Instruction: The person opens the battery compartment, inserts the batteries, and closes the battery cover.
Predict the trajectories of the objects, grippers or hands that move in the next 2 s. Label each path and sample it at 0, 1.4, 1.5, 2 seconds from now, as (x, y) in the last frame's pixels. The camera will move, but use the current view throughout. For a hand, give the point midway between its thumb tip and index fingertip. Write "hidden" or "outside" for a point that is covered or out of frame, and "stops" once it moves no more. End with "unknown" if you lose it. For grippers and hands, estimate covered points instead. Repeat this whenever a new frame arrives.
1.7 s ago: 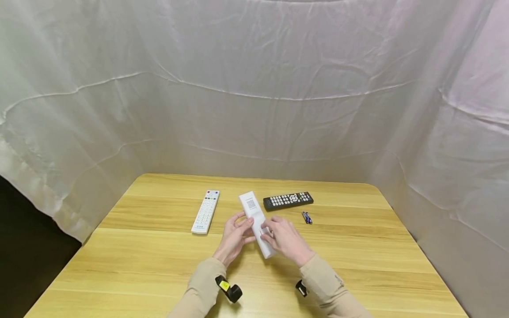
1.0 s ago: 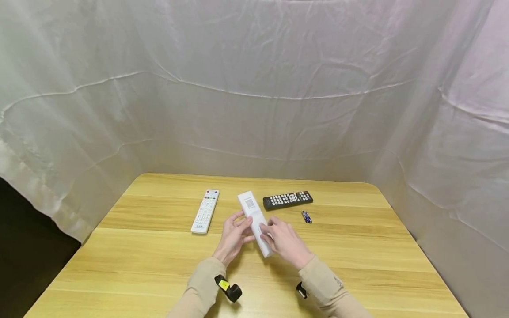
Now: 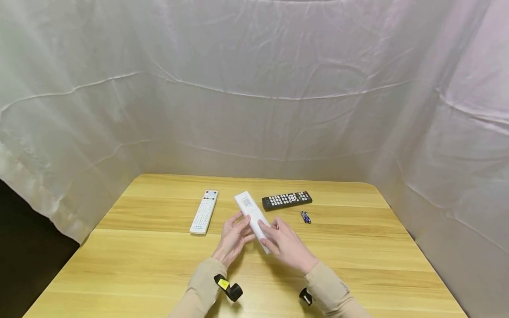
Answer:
white remote control: (255, 222) (249, 217) (248, 216) (240, 211)
left hand: (250, 214) (243, 209) (241, 207) (241, 203)
right hand: (262, 231) (276, 224) stops

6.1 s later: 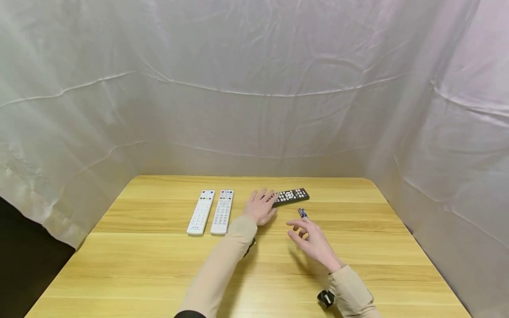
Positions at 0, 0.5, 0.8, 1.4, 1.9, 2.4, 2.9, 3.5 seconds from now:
black remote control: (285, 198) (285, 198) (281, 199) (273, 209) (272, 211) (271, 212) (269, 209) (260, 207)
left hand: (279, 201) (279, 205) (276, 205) (273, 212) (273, 214) (270, 218) (266, 217) (262, 214)

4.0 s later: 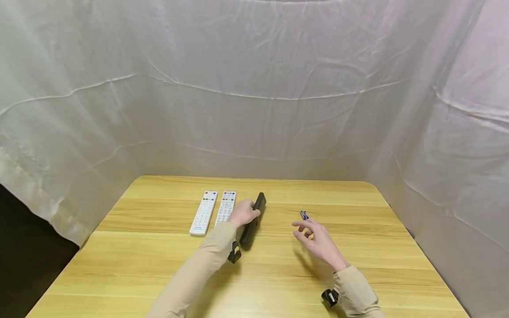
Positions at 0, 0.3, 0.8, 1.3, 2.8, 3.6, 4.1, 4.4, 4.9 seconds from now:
black battery cover: (250, 234) (251, 233) (256, 233) (261, 234) (267, 231) stops
right hand: (295, 229) (296, 228) (303, 225) (310, 220) (264, 223) stops

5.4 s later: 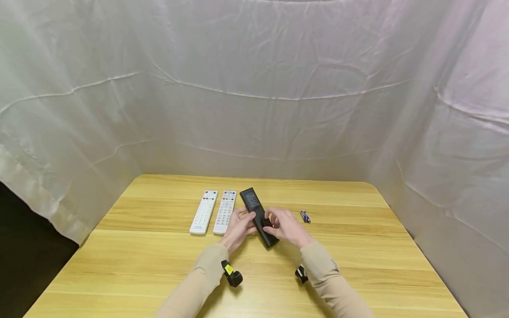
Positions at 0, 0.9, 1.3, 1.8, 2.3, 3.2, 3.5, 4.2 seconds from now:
black battery cover: (269, 230) (274, 225) (282, 228) (287, 230) (288, 231) stops
right hand: (267, 224) (273, 224) (281, 225) (286, 226) (287, 228) (298, 216) (302, 214) (303, 214)

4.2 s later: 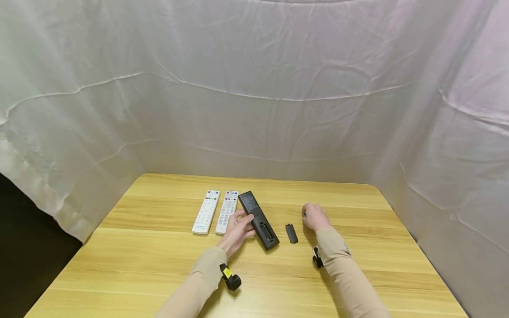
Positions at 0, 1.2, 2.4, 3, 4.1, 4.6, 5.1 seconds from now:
blue battery: (304, 215) (301, 221) (284, 226) (282, 224) (271, 228) stops
right hand: (305, 215) (299, 222) (283, 225) (286, 215) (270, 230) stops

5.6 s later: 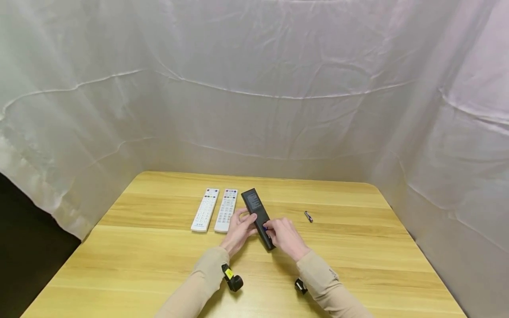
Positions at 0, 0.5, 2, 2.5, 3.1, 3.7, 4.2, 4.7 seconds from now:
right hand: (268, 230) (268, 233) (273, 228) (292, 216) (309, 216) stops

